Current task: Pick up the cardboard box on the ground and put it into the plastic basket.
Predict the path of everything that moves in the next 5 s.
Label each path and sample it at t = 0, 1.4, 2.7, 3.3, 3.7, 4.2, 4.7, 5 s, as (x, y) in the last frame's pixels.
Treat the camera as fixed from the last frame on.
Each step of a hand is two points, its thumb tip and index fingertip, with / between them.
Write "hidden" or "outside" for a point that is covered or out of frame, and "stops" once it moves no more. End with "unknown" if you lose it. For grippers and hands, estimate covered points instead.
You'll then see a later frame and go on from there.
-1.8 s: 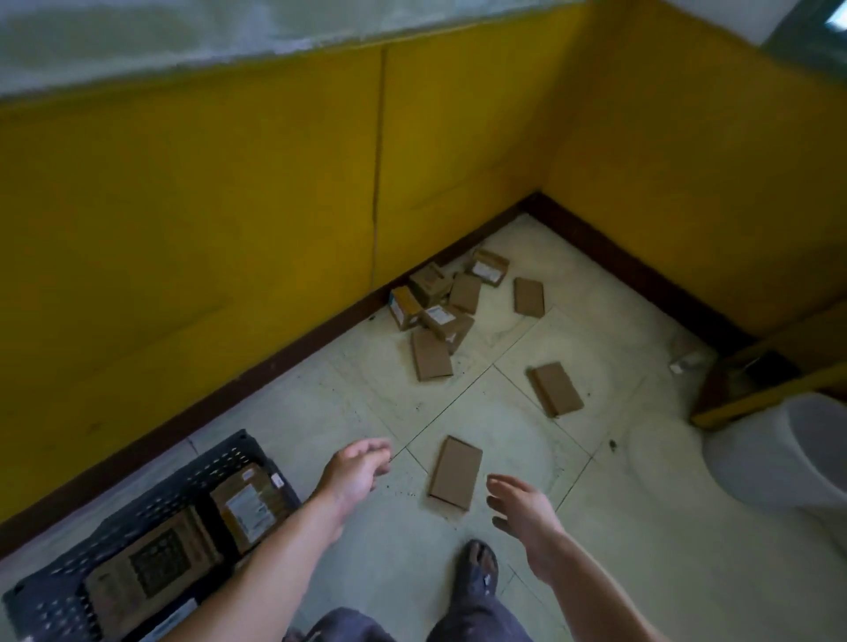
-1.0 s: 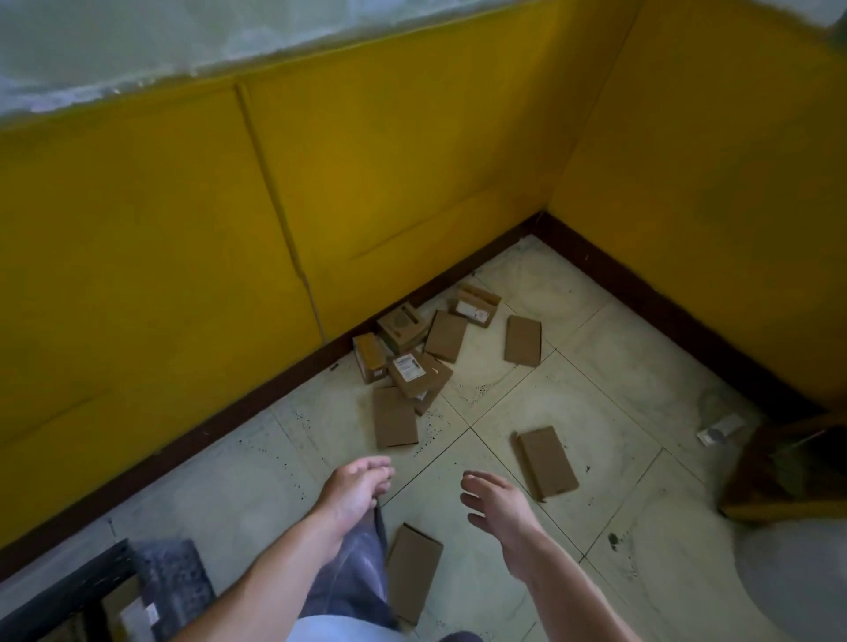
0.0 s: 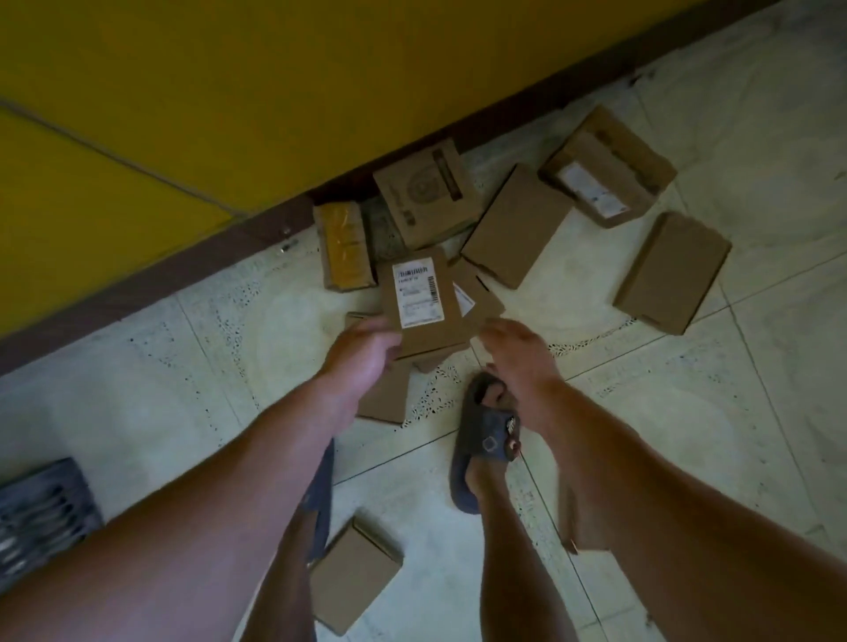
cardboard box with fan print: (427, 195) (399, 347) hidden hidden hidden outside outside outside
left hand: (402, 332)/(407, 322) (248, 423)/(278, 335) unknown
right hand: (479, 341)/(476, 330) (469, 536)/(490, 467) unknown

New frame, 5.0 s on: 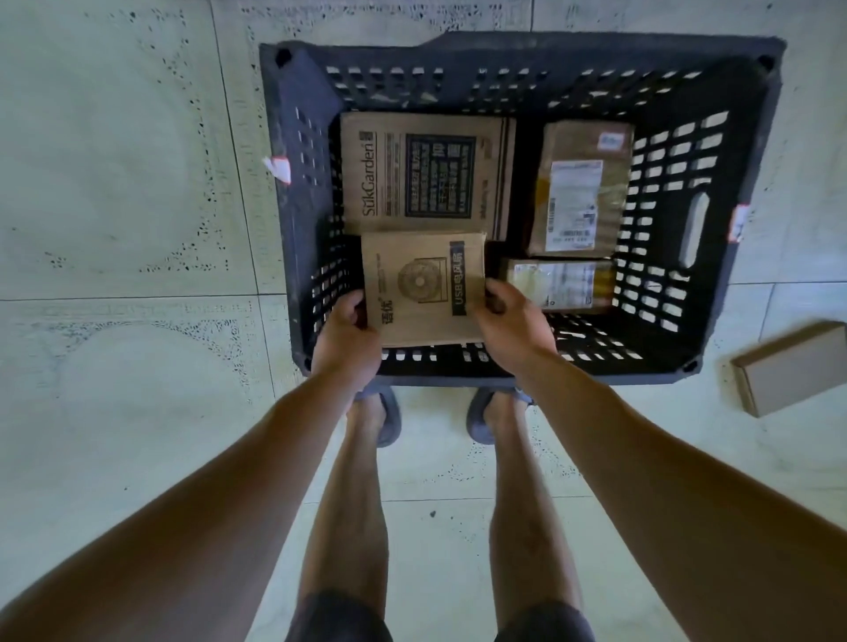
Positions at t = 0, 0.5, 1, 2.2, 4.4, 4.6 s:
cardboard box with fan print: (423, 287) (419, 292) (395, 283) (381, 270) stops
left hand: (368, 328)/(370, 288) (386, 294)/(371, 272) (369, 299)/(339, 264) unknown
right hand: (472, 289)/(467, 285) (457, 295)/(460, 299) (431, 279)/(434, 292) unknown

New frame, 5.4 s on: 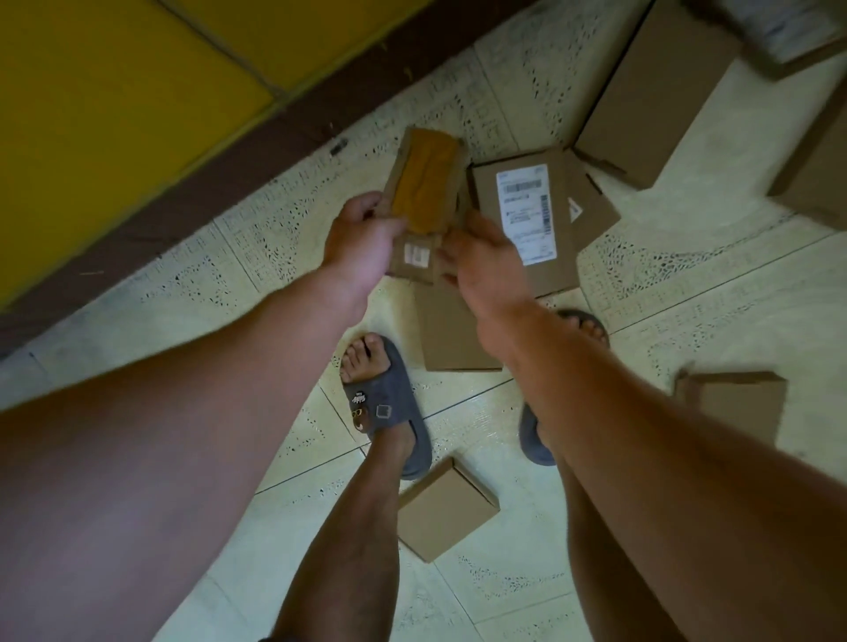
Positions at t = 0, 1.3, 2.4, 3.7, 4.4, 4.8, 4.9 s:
crumpled cardboard box with yellow tape: (423, 199) hidden outside outside (61, 593) (77, 587) (76, 593)

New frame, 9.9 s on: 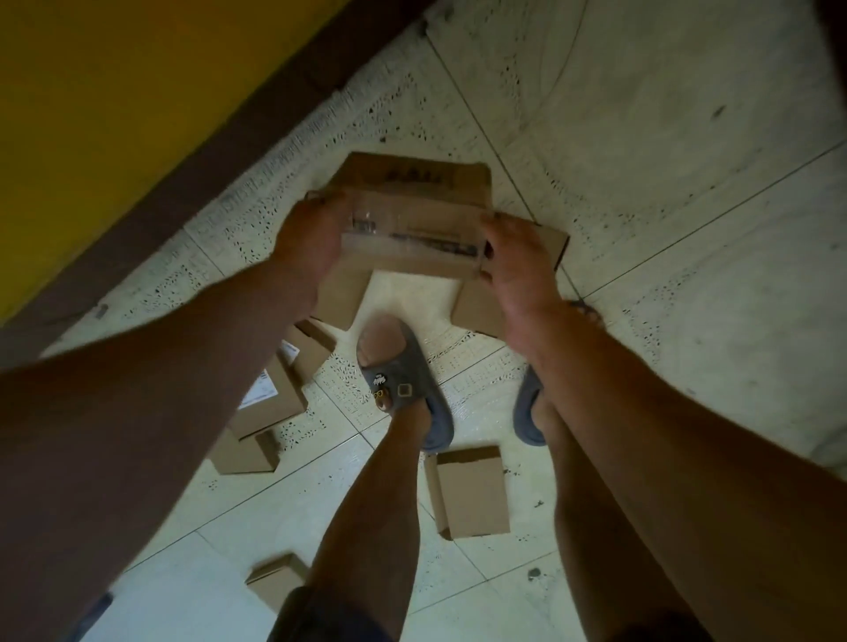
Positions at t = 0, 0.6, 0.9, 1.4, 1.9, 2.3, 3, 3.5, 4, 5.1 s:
cardboard box with bottle print: (413, 216) hidden hidden hidden outside outside outside outside outside outside

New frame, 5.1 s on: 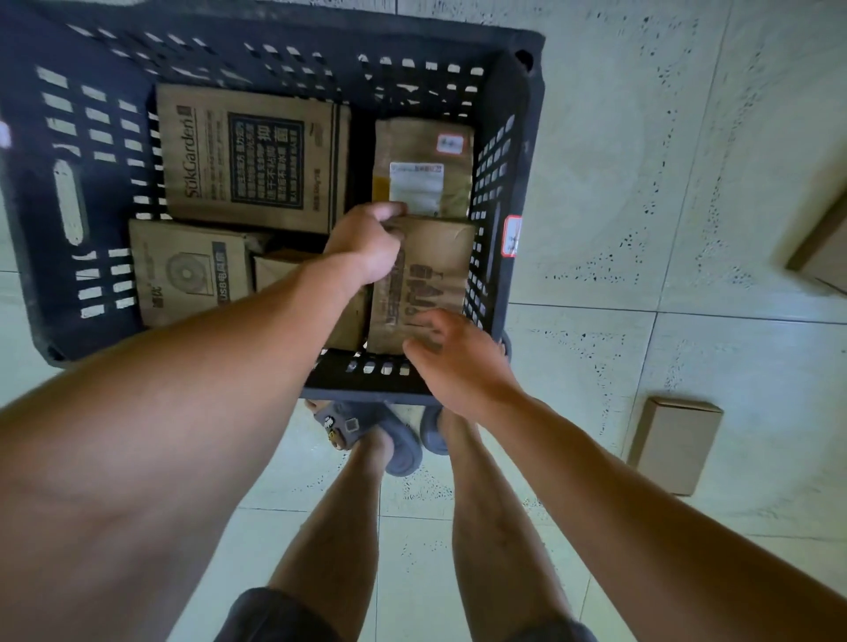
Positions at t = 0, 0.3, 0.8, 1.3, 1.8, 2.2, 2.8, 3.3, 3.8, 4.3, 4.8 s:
cardboard box with bottle print: (423, 285) (424, 281) (421, 305) (421, 305) (421, 305) (421, 305) (421, 305) (421, 305) (421, 305) hidden hidden
plain flat cardboard box: (675, 446) (675, 446) (675, 446) (675, 446) (675, 446) (675, 446) (676, 449) (803, 568) outside hidden hidden
left hand: (402, 226)/(406, 198) (404, 220)/(408, 193) (428, 249)/(426, 209) (688, 510)/(688, 476) outside/(771, 637) (771, 570)/(759, 543) (677, 438)/(679, 403) (803, 541)/(790, 506) unknown
right hand: (410, 334)/(408, 309) (415, 336)/(410, 315) (465, 355)/(446, 357) (709, 597)/(688, 603) outside (753, 633)/(725, 609) (656, 508)/(667, 510) outside outside unknown

